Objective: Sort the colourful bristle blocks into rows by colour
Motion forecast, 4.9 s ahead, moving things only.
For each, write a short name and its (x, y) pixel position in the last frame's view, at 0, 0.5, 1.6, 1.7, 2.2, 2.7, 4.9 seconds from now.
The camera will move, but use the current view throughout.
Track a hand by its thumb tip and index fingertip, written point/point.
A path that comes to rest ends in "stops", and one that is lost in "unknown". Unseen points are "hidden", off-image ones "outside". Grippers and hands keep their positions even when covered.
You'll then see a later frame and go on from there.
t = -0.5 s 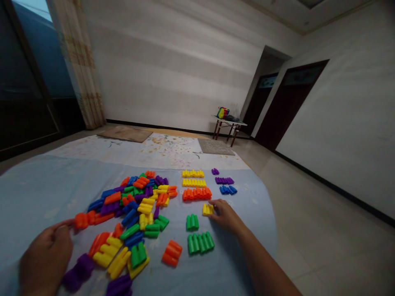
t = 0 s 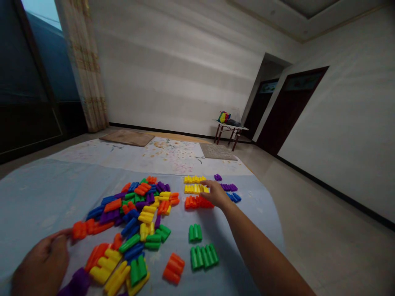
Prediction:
yellow bristle block: (205, 189) (195, 185) (193, 179) (198, 178) (188, 177) (187, 179) hidden
right hand: (203, 194)/(201, 184) (193, 192)/(192, 181) (191, 183)/(194, 176) (198, 179)/(201, 174) (184, 177)/(190, 174) (185, 176)/(186, 175) (193, 216)/(184, 204)

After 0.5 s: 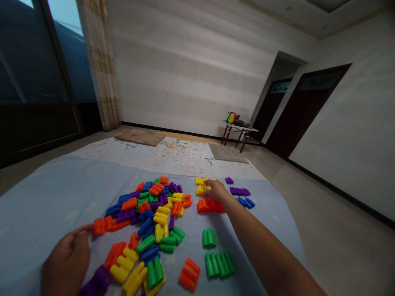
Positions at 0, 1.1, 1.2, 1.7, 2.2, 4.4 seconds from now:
yellow bristle block: (207, 187) (205, 181) (210, 180) (199, 178) (199, 181) hidden
right hand: (205, 194)/(204, 183) (204, 186)/(206, 178) (210, 181)/(213, 176) (196, 178)/(201, 175) (198, 178)/(198, 176) (207, 219)/(197, 206)

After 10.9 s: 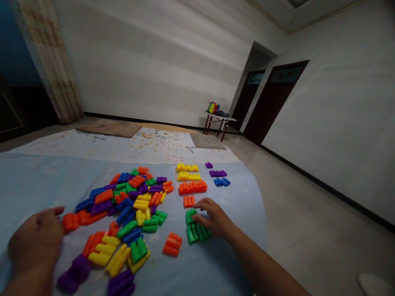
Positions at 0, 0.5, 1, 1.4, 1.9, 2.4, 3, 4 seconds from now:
orange three-prong block: (172, 244) (172, 244) (172, 244) (178, 235) (207, 200) (199, 185) (188, 185) hidden
orange bristle block: (156, 198) (156, 198) (156, 198) (156, 198) (156, 198) (156, 198) (156, 198) (159, 206)
green three-prong block: (203, 231) (202, 234) (200, 237) (203, 238) stops
right hand: (194, 220)/(192, 211) (193, 247)/(190, 231) (185, 249)/(185, 232) (178, 245)/(175, 226) (206, 205)/(206, 193) (198, 191)/(194, 179) (190, 187)/(181, 180) (158, 213)/(154, 204)

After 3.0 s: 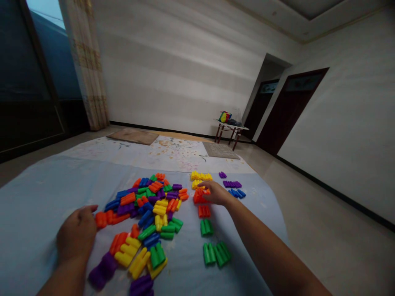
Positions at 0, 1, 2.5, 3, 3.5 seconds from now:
orange bristle block: (172, 206) (176, 212) (217, 214) (215, 191) (211, 192)
right hand: (205, 196)/(197, 187) (175, 219)/(172, 210) (220, 221)/(217, 207) (218, 198)/(215, 187) (212, 196)/(209, 186)

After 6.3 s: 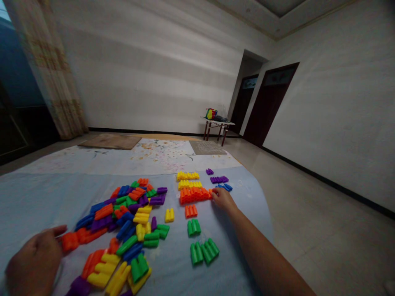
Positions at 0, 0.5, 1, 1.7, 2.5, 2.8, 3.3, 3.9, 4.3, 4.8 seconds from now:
orange bristle block: (104, 211) (104, 211) (104, 211) (104, 211) hidden hidden hidden (190, 204) (210, 216) (206, 207)
yellow two-prong block: (170, 215) (170, 215) hidden hidden (160, 225) (171, 216) stops
right hand: (212, 194)/(211, 196) (213, 188)/(210, 185) (161, 213)/(155, 210) (143, 235)/(141, 229) (162, 220)/(159, 215) (147, 219)/(144, 214) (113, 220)/(114, 216) (197, 202)/(191, 197) (214, 212)/(210, 208) (203, 213)/(204, 201)

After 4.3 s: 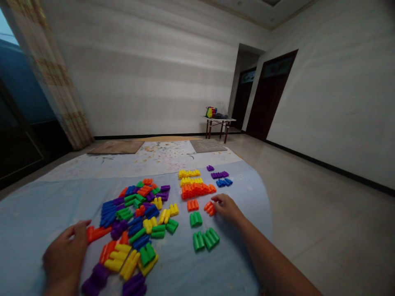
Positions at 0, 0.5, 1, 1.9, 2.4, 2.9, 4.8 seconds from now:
orange bristle block: (210, 209) (207, 200) (202, 203) (204, 205) (203, 205) (202, 204) (200, 208)
left hand: (84, 222)/(90, 225) (76, 225)/(82, 226) (78, 227)/(82, 225) (86, 226)/(92, 225) (77, 229)/(81, 226) (77, 230)/(81, 230) unknown
right hand: (215, 205)/(210, 201) (204, 206)/(205, 195) (205, 202)/(204, 199) (207, 198)/(208, 205) stops

